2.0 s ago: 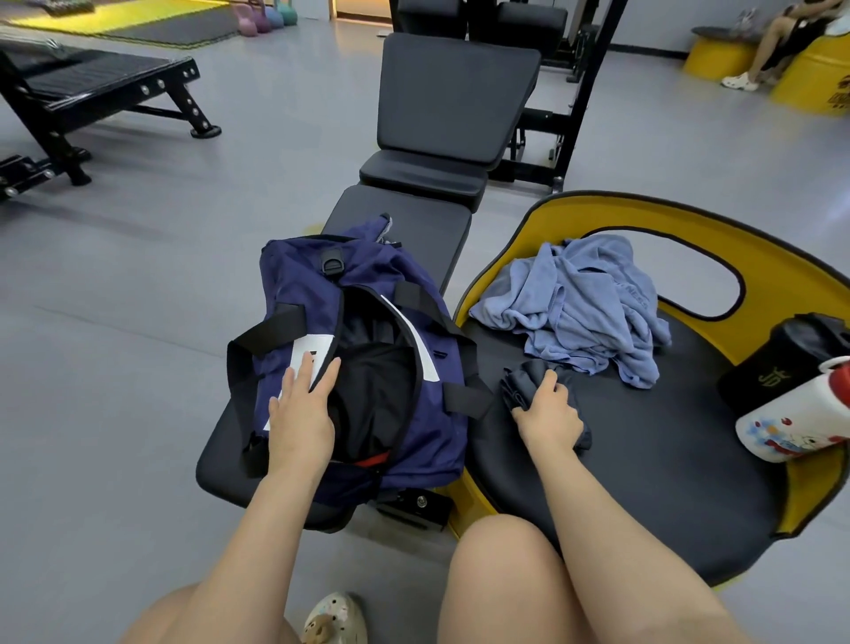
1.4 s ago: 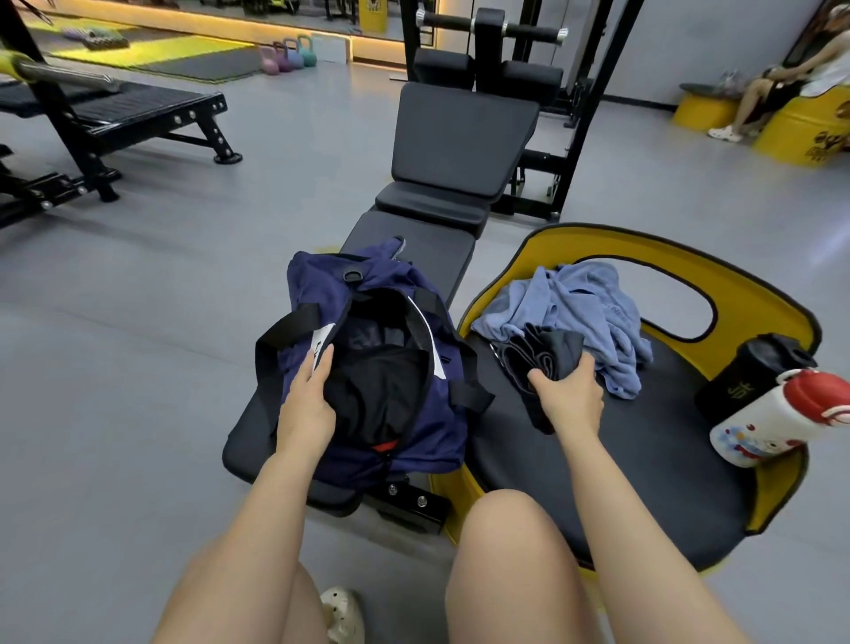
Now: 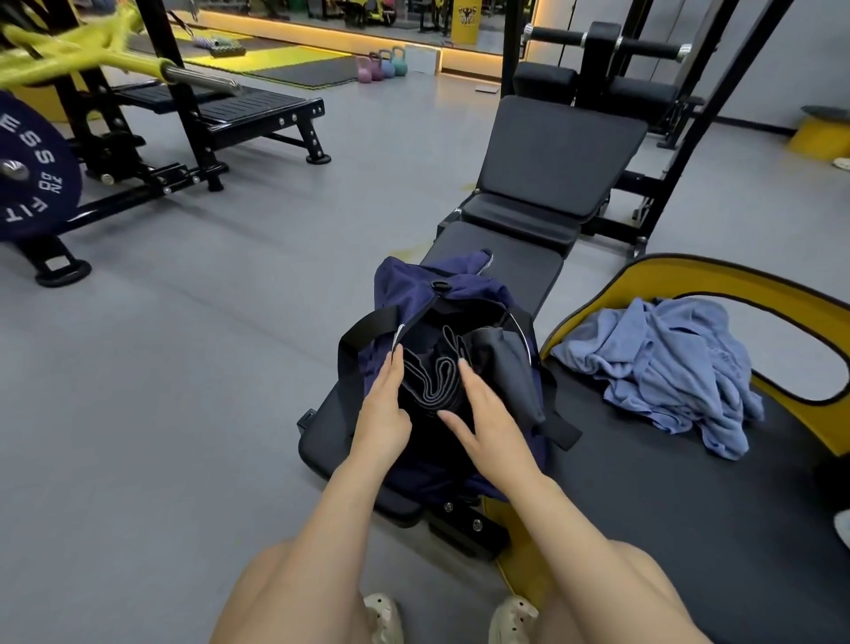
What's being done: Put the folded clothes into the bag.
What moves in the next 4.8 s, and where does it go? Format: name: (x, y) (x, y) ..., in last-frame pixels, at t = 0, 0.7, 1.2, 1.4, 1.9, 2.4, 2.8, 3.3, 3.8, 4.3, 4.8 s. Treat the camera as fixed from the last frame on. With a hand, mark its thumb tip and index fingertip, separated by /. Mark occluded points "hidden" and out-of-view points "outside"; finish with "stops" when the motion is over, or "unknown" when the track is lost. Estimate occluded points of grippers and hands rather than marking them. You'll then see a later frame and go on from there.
dark gray folded clothes: (465, 369) (461, 367) (459, 368) (459, 369) (460, 375) (452, 392) (463, 377) (469, 363) (468, 363) (513, 344) (513, 344)
navy duffel bag: (449, 372) (446, 366) (450, 370) (451, 368) (460, 366) (466, 370) (458, 369) (456, 367) (453, 367) (460, 368) (464, 360)
left hand: (389, 416)/(398, 346) (394, 396)/(409, 334) (503, 421)/(501, 366) (480, 410)/(509, 369) (492, 429)/(519, 403) (398, 380)/(417, 327) (393, 390)/(409, 329) (401, 383)/(421, 320) (498, 394)/(500, 364) (446, 365)/(472, 311) (417, 310)/(423, 272)
right hand: (437, 410)/(458, 356) (413, 420)/(388, 397) (523, 375)/(520, 367) (532, 387)/(519, 393) (547, 370)/(549, 384) (479, 379)/(471, 358) (410, 407)/(401, 370) (407, 418)/(396, 385) (519, 359)/(515, 333) (506, 366)/(509, 329) (505, 310)/(512, 284)

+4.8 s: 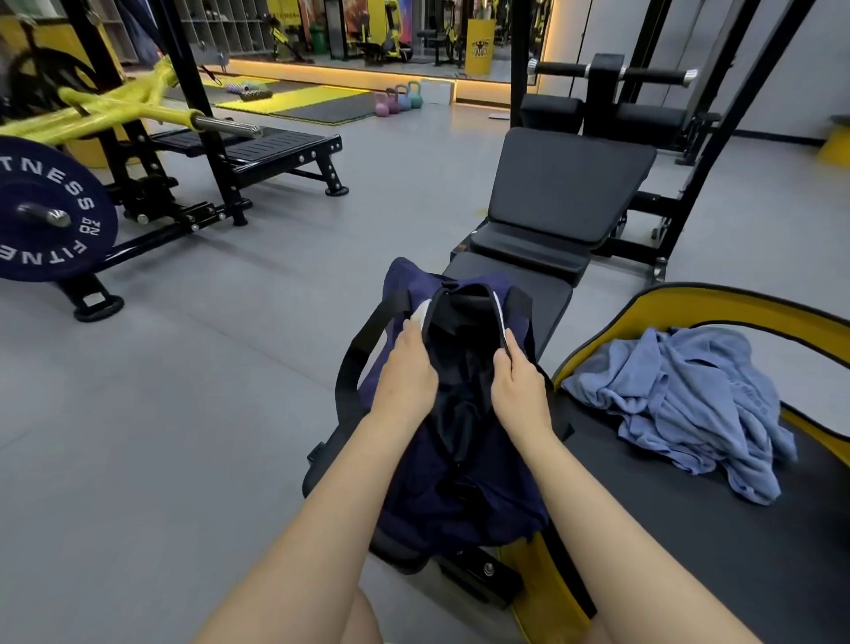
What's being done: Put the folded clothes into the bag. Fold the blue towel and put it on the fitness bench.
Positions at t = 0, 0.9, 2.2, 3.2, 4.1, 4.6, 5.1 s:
navy duffel bag: (458, 405) (448, 410) (436, 403) (410, 368) stops
left hand: (413, 352)/(420, 313) (436, 437)/(423, 438) (419, 404)/(409, 368) (706, 411)/(697, 340) (779, 361)/(784, 304) (660, 360)/(665, 324) (654, 348)/(638, 333)
right hand: (503, 351)/(511, 323) (473, 434)/(467, 399) (450, 422)/(461, 385) (809, 482)/(847, 414) outside (742, 399)/(758, 361) (662, 369)/(673, 341)

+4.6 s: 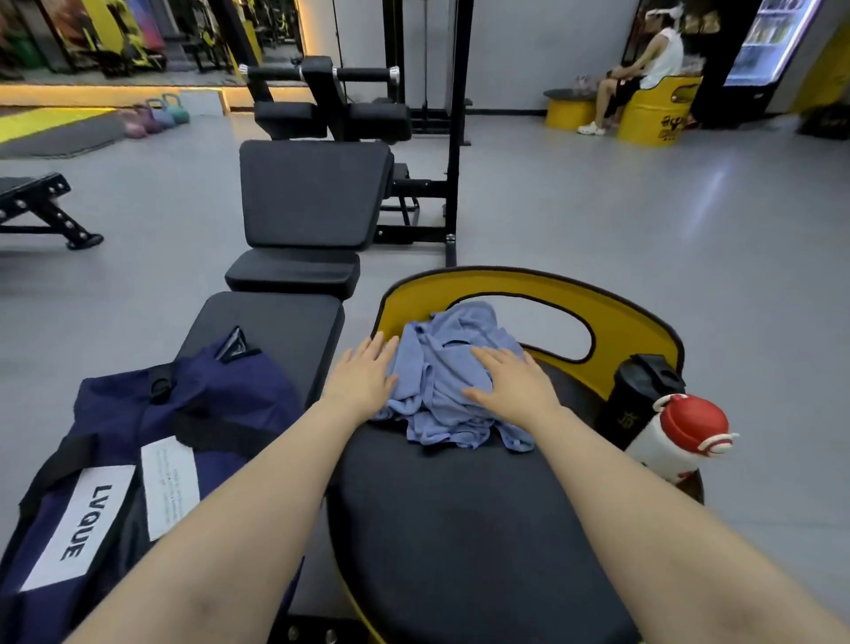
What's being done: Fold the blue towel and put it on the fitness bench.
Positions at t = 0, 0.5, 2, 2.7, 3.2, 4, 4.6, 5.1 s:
blue towel: (445, 374) (441, 371) (470, 348) (615, 336) (737, 244) (800, 169) outside (558, 416)
left hand: (394, 367)/(392, 329) (411, 345)/(399, 333) (502, 139)/(506, 126) outside unknown
right hand: (463, 383)/(472, 339) (419, 364)/(425, 332) (521, 81)/(503, 134) outside unknown

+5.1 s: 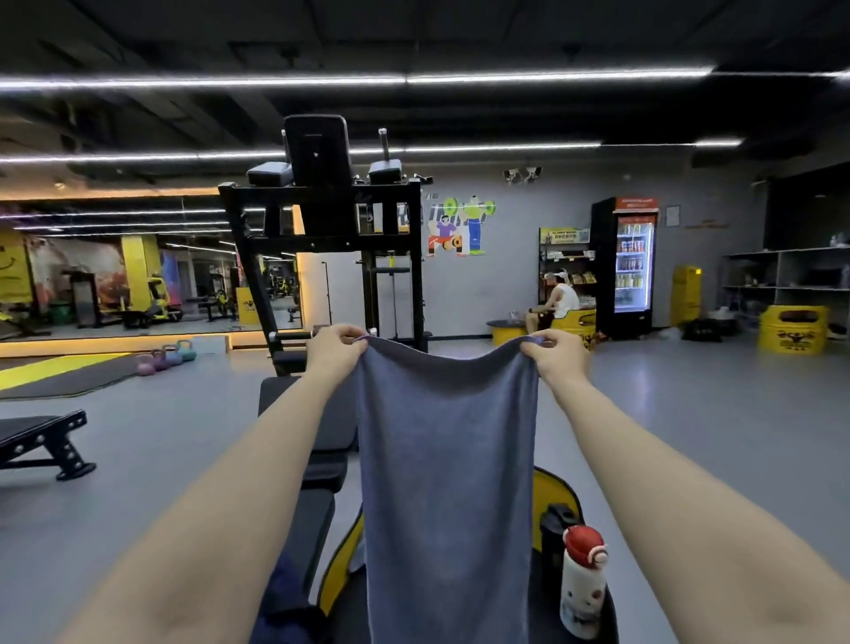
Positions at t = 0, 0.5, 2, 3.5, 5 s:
blue towel: (448, 491) (437, 574) outside (441, 613) (428, 524)
left hand: (364, 336)/(367, 332) (367, 433)/(373, 430) outside (363, 542)/(364, 538) (348, 443)/(344, 427)
right hand: (521, 343)/(522, 339) (505, 435)/(508, 433) (498, 639)/(504, 635) (515, 528)/(513, 535) (506, 444)/(510, 422)

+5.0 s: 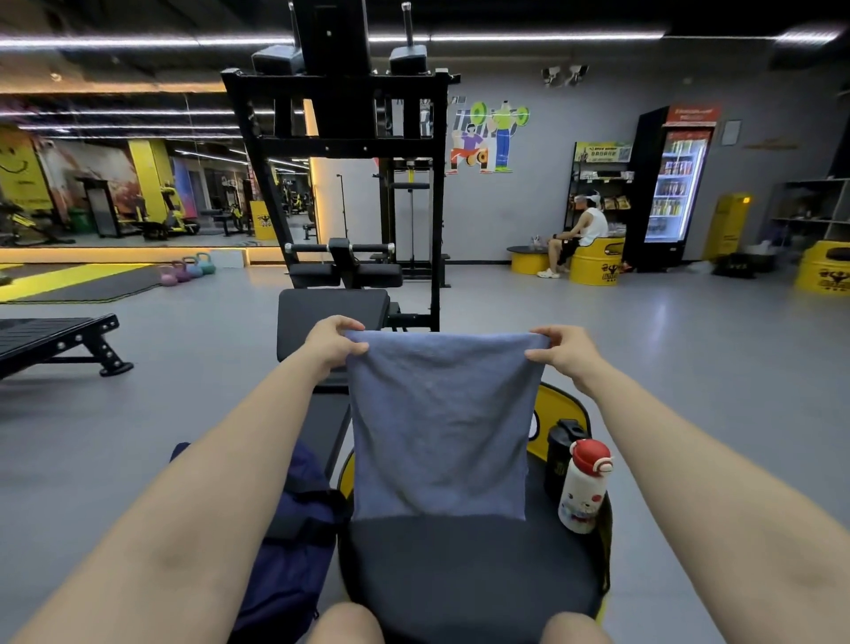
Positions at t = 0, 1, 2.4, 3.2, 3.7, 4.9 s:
blue towel: (444, 425) (445, 429) (474, 564) (464, 570) (464, 570) (465, 608)
left hand: (366, 346)/(362, 331) (360, 353)/(361, 350) (379, 469)/(380, 469) (391, 485)/(392, 483) (395, 483)/(395, 479) (371, 574)/(384, 565)
right hand: (528, 356)/(533, 335) (532, 358)/(531, 360) (562, 475)/(574, 484) (527, 484)/(528, 487) (519, 484)/(520, 485) (546, 578)/(541, 576)

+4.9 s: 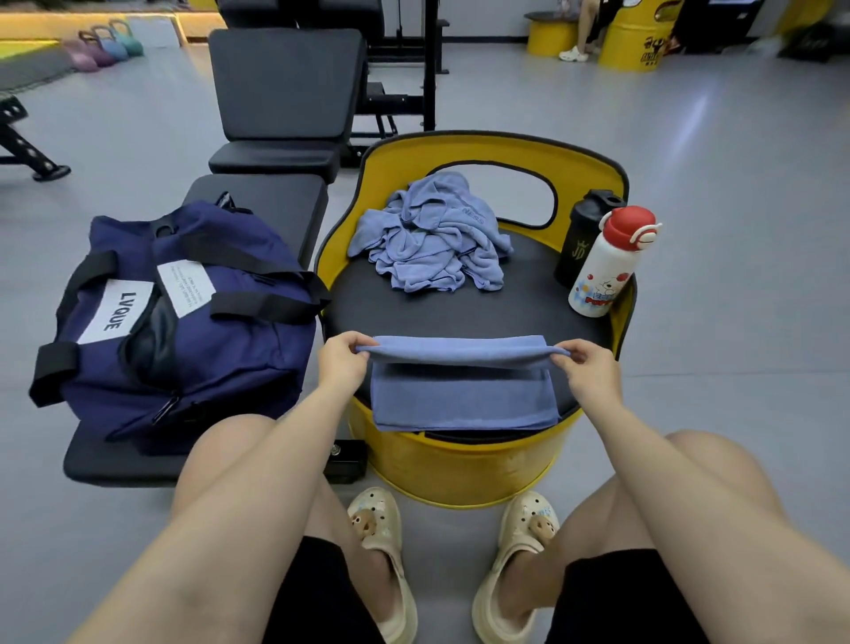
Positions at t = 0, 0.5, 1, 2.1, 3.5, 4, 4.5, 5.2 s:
blue towel: (462, 381) (460, 386) (457, 388) (456, 358) (458, 353) (472, 348) (488, 349) (490, 354)
left hand: (356, 352)/(371, 344) (359, 410)/(375, 407) (378, 381)/(360, 383) (444, 347)/(435, 321) (410, 324)/(409, 320) (447, 373)/(449, 335) (444, 375)/(474, 336) (473, 350)/(474, 330)
right hand: (555, 353)/(550, 351) (553, 416)/(542, 411) (521, 388)/(523, 372) (456, 346)/(458, 322) (452, 349)/(460, 334) (464, 330)/(469, 335) (519, 331)/(521, 333) (504, 342)/(510, 323)

